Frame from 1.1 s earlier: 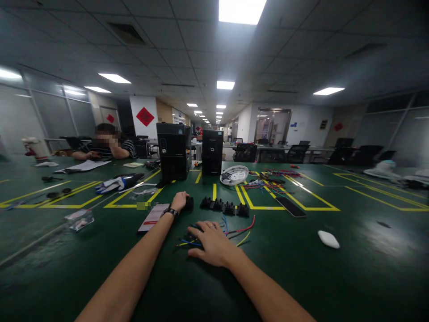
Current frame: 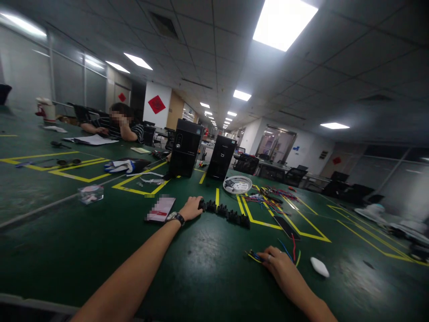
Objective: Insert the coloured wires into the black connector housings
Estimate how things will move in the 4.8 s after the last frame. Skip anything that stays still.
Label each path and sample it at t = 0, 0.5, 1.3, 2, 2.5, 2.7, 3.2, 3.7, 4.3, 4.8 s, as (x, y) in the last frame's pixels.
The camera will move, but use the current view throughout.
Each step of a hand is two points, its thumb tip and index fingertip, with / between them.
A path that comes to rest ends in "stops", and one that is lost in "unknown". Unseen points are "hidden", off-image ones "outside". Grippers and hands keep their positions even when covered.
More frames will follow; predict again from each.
black connector housing: (201, 205) (202, 213) (204, 210) (211, 215) (212, 216) (215, 216) (213, 214) (208, 212) (191, 203) (196, 202)
long blue wire: (284, 248) hidden hidden (247, 235) (247, 237) (248, 237) (248, 239) (220, 226) (211, 234) (225, 237)
yellow-green wire: (298, 259) (297, 257) (285, 264) stops
red wire: (294, 248) (289, 244) (285, 257) stops
left hand: (201, 210)/(203, 199) (205, 221)/(205, 207) (208, 221)/(208, 204) (220, 224)/(212, 209) (214, 226)/(217, 211) (211, 227)/(221, 212) (218, 215)/(216, 205) (214, 210)/(209, 201) (185, 196)/(191, 197) (197, 189)/(198, 197)
right hand: (265, 261)/(256, 257) (260, 248)/(257, 253) (252, 213)/(251, 211) (222, 222)/(217, 215) (221, 224)/(214, 216) (220, 226)/(215, 218) (221, 227)/(216, 220) (220, 228)/(215, 229) (217, 235)/(214, 235) (237, 237)/(236, 233)

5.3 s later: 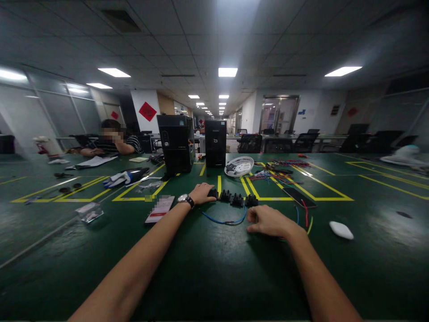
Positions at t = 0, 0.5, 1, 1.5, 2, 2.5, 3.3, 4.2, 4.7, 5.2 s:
black connector housing: (212, 194) (208, 199) (210, 210) (214, 212) (217, 212) (219, 214) (217, 210) (211, 199) (196, 193) (210, 194)
green wire: (263, 229) (257, 225) (234, 201) (217, 206) (217, 207) (214, 207) (212, 206) (208, 202) (210, 222) (225, 230)
blue wire: (284, 231) (284, 231) (284, 231) (284, 231) (284, 231) (284, 231) (284, 231) (284, 231) (284, 231) (257, 227)
left hand: (215, 198)/(215, 188) (218, 206)/(210, 190) (213, 205)/(210, 195) (215, 209)/(218, 198) (217, 209)/(220, 201) (218, 209)/(221, 201) (214, 209)/(218, 199) (205, 197)/(210, 192) (190, 185)/(195, 187) (208, 186)/(210, 186)
right hand: (253, 231)/(252, 226) (249, 217)/(250, 222) (237, 199)/(236, 196) (224, 210)/(224, 207) (225, 212)/(223, 208) (225, 212)/(224, 209) (225, 216)/(224, 211) (221, 212)/(221, 213) (227, 211)/(222, 210) (256, 229)/(256, 225)

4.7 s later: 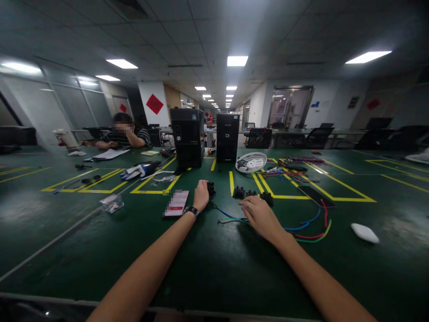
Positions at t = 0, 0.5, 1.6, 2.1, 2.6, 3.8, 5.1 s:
black connector housing: (210, 189) (223, 190) stops
black connector housing: (239, 192) (239, 192) (242, 205) (241, 205) (243, 205) (212, 180) hidden
green wire: (233, 220) (247, 225) stops
blue wire: (296, 228) (276, 226) (252, 209) (248, 209) (249, 209) (255, 195) (254, 224)
yellow-green wire: (318, 239) (318, 239) (318, 239) (318, 239) (318, 239) (318, 239) (318, 224)
left hand: (205, 181)/(209, 183) (222, 181)/(223, 182) (256, 214)/(244, 193) (251, 213)/(239, 188) (247, 216)/(238, 189) (207, 174)/(206, 166) (261, 203)/(257, 188)
right hand: (245, 208)/(239, 207) (273, 227)/(273, 222) (249, 208)/(246, 206) (248, 208)/(244, 206) (250, 207)/(246, 206) (257, 201)/(247, 195) (270, 195)/(268, 195)

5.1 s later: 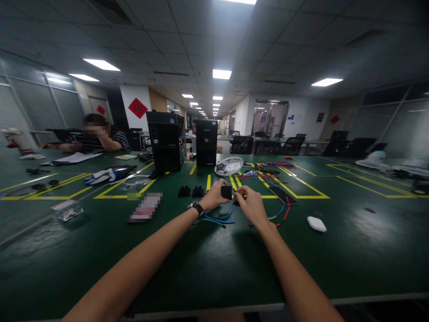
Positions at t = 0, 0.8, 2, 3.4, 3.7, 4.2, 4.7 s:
black connector housing: (227, 192) (216, 200) (208, 193) (226, 190) (224, 196) hidden hidden
black connector housing: (239, 198) (239, 198) (239, 198) (239, 198) (239, 198) (244, 203) (235, 187)
yellow-green wire: (273, 216) (249, 224) (215, 194) (241, 231) (241, 222) stops
red wire: (286, 214) (286, 214) (286, 214) (286, 214) (286, 214) (305, 219) (296, 219)
left hand: (231, 202)/(228, 188) (221, 207)/(218, 189) (205, 185)/(205, 179) (233, 184)/(230, 181) (229, 186)/(227, 182) (246, 202)/(244, 197) (239, 197)/(233, 182)
right hand: (237, 193)/(236, 193) (219, 203)/(217, 200) (221, 196)/(218, 198) (246, 212)/(243, 210) (265, 228)/(260, 227) (271, 219)/(263, 208) (259, 195)/(252, 192)

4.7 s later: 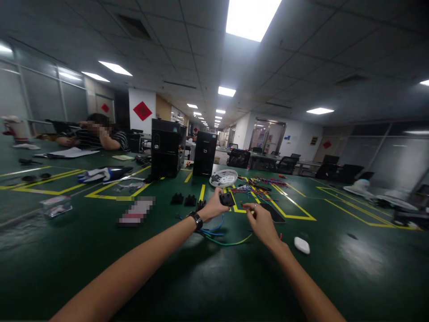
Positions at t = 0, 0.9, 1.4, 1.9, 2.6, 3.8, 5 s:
black connector housing: (227, 199) (195, 207) (195, 209) (189, 204) (171, 194) (209, 210) (226, 209)
red wire: (280, 236) (235, 229) (236, 228) (233, 231) (226, 236) (206, 243) (206, 243)
left hand: (229, 209)/(225, 194) (194, 213)/(196, 198) (196, 212)/(197, 199) (192, 205)/(192, 198) (158, 187)/(165, 187) (205, 212)/(210, 205) (206, 222)/(209, 220)
right hand: (248, 209)/(242, 206) (199, 212)/(196, 209) (200, 214)/(197, 211) (196, 220)/(190, 216) (190, 227)/(188, 230) (209, 206)/(206, 203) (260, 232)/(252, 227)

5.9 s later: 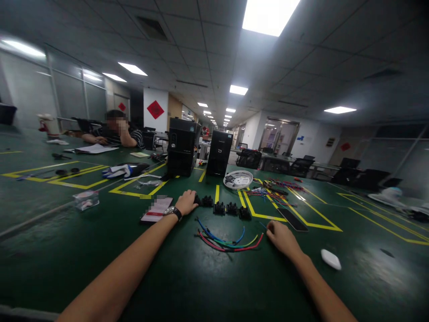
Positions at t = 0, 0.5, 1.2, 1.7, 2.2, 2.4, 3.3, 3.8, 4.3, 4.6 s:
red wire: (231, 250) (231, 250) (231, 250) (231, 250) (231, 250) (231, 250) (231, 250) (231, 250) (231, 250) (209, 238)
short blue wire: (263, 227) (259, 210) (202, 206) (204, 207) (203, 215) (205, 216) (207, 212) (211, 220) (216, 218) (216, 218)
left hand: (197, 205)/(197, 196) (202, 210)/(200, 197) (204, 210)/(200, 194) (204, 215)/(206, 197) (205, 204)/(204, 197) (204, 204)/(203, 196) (196, 194)/(201, 197) (189, 189)/(193, 194) (198, 187)/(199, 186) (211, 205)/(211, 198)
right hand: (268, 229)/(268, 230) (261, 212)/(261, 210) (211, 213)/(206, 204) (213, 216)/(206, 209) (208, 220)/(201, 212) (209, 219)/(204, 213) (210, 216)/(202, 213) (219, 220)/(215, 219) (211, 232)/(214, 235) (214, 233)/(212, 235)

